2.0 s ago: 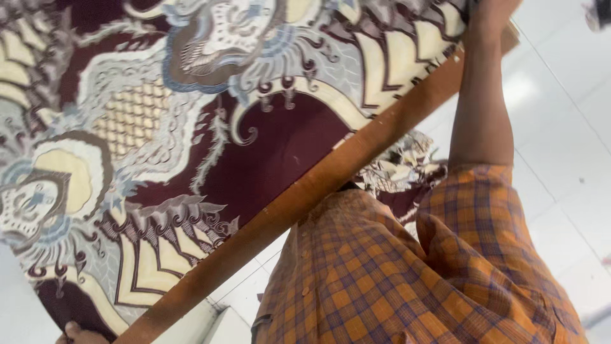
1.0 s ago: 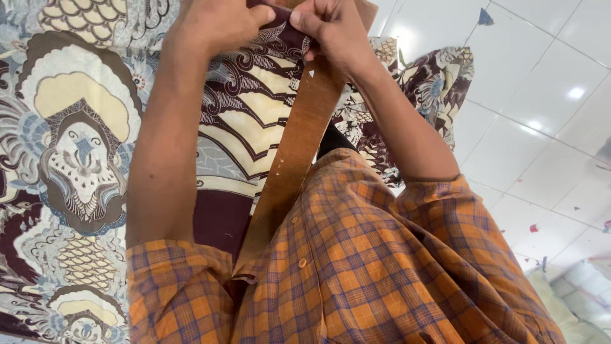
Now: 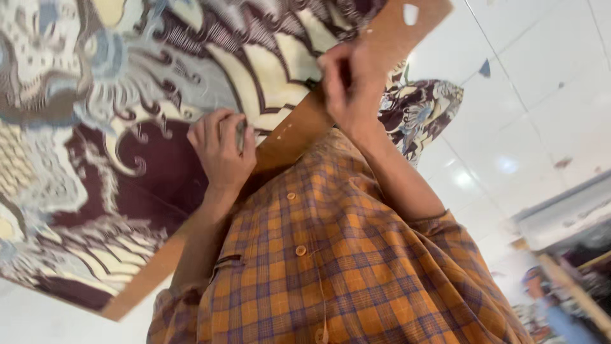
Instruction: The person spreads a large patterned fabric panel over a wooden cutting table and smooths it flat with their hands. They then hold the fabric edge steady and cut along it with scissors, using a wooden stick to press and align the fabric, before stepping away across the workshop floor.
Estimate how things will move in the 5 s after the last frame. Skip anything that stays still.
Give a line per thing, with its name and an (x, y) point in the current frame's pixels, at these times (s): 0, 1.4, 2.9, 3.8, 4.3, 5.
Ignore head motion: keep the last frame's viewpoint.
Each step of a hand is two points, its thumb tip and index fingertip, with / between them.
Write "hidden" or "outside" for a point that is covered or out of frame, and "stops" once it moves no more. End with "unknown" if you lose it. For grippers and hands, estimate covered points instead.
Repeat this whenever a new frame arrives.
large maroon patterned batik fabric panel: (124, 124) (154, 198) (84, 256) (48, 301) outside outside
left hand: (251, 120)/(242, 113) (189, 201)/(189, 198) (65, 334)/(63, 332) outside (2, 288)/(18, 283) (11, 298)/(19, 292)
right hand: (314, 57)/(321, 56) (294, 105)/(295, 101) (101, 272)/(102, 270) (72, 313)/(63, 317) (50, 331)/(55, 326) (43, 316)/(63, 306)

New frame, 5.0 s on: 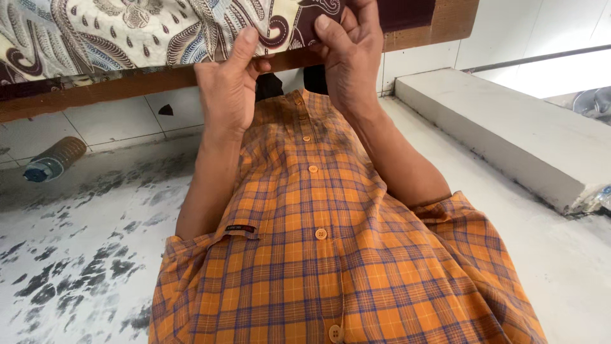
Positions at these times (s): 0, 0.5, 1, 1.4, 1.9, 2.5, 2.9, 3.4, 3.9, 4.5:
large maroon patterned batik fabric panel: (162, 33) (173, 36) (178, 38) (178, 29) (175, 22) outside outside hidden outside outside
left hand: (246, 34)/(248, 23) (260, 38)/(267, 35) (267, 41)/(276, 44) (270, 37)/(278, 39) (280, 26)/(287, 45) (272, 26)/(257, 52) (266, 29)/(252, 52) outside outside outside
right hand: (318, 16)/outside (331, 24)/(330, 17) (296, 39)/(290, 61) (301, 35)/(294, 62) (298, 29)/(298, 60) outside outside outside outside outside

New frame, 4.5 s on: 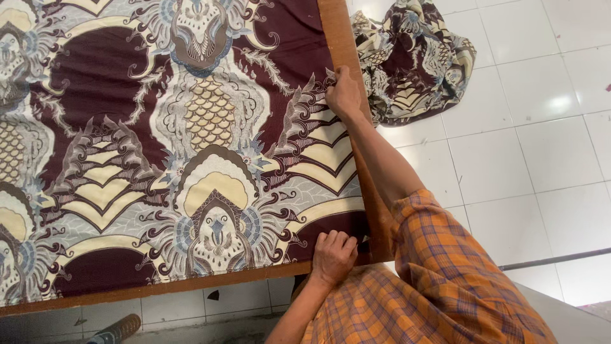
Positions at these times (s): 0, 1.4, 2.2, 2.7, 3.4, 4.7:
large maroon patterned batik fabric panel: (167, 139) (102, 159) (93, 173) (127, 241) (117, 268) (86, 204)
left hand: (354, 243)/(352, 243) (150, 283)/(150, 271) (139, 270)/(136, 265) (90, 269)/(90, 268) (61, 292)/(59, 288) unknown
right hand: (330, 87)/(341, 68) (178, 275)/(182, 263) (191, 254)/(200, 250) (206, 261)/(198, 258) (200, 276)/(184, 270) (110, 228)/(117, 206)

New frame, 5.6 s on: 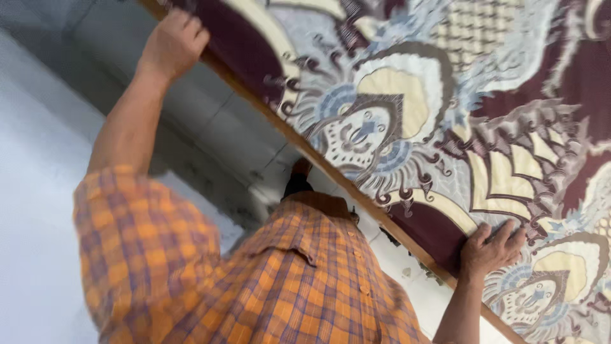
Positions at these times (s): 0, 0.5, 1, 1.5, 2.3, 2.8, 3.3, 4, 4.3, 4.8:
large maroon patterned batik fabric panel: (439, 124) (415, 53) (415, 53) (415, 53) (415, 53) (415, 53) (415, 53) hidden hidden hidden
left hand: (200, 34)/(202, 34) (375, 187)/(381, 178) (450, 311)/(456, 307) outside outside outside outside outside outside outside
right hand: (485, 220)/(514, 214) (417, 264)/(445, 261) outside outside outside outside outside outside outside outside

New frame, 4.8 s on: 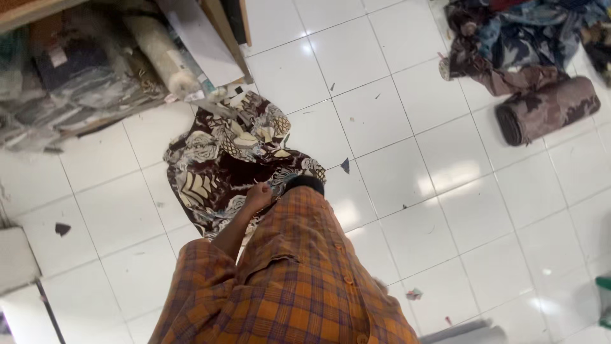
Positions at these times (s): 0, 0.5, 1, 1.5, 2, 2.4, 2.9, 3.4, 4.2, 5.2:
large maroon patterned batik fabric panel: hidden hidden outside outside outside outside outside outside outside (97, 17)
left hand: (276, 183)/(271, 183) (189, 12)/(184, 2) outside outside outside outside outside outside outside outside
right hand: (383, 260)/(380, 260) (440, 105)/(438, 106) outside/(398, 2) outside outside outside outside outside outside outside

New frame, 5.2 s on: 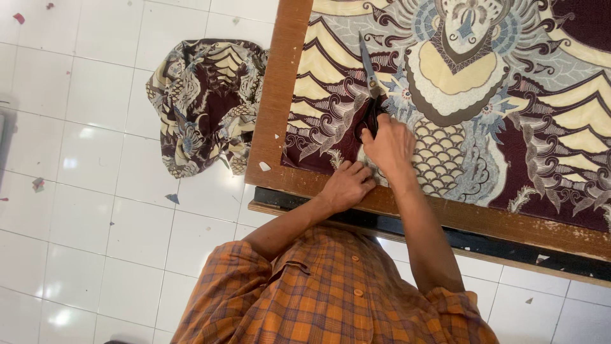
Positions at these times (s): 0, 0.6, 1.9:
black-handled tailor's scissors: (372, 91) (376, 111) (376, 111)
left hand: (367, 188)/(373, 182) (479, 197)/(483, 190) outside
right hand: (366, 129)/(382, 123) (564, 282)/(571, 273) outside

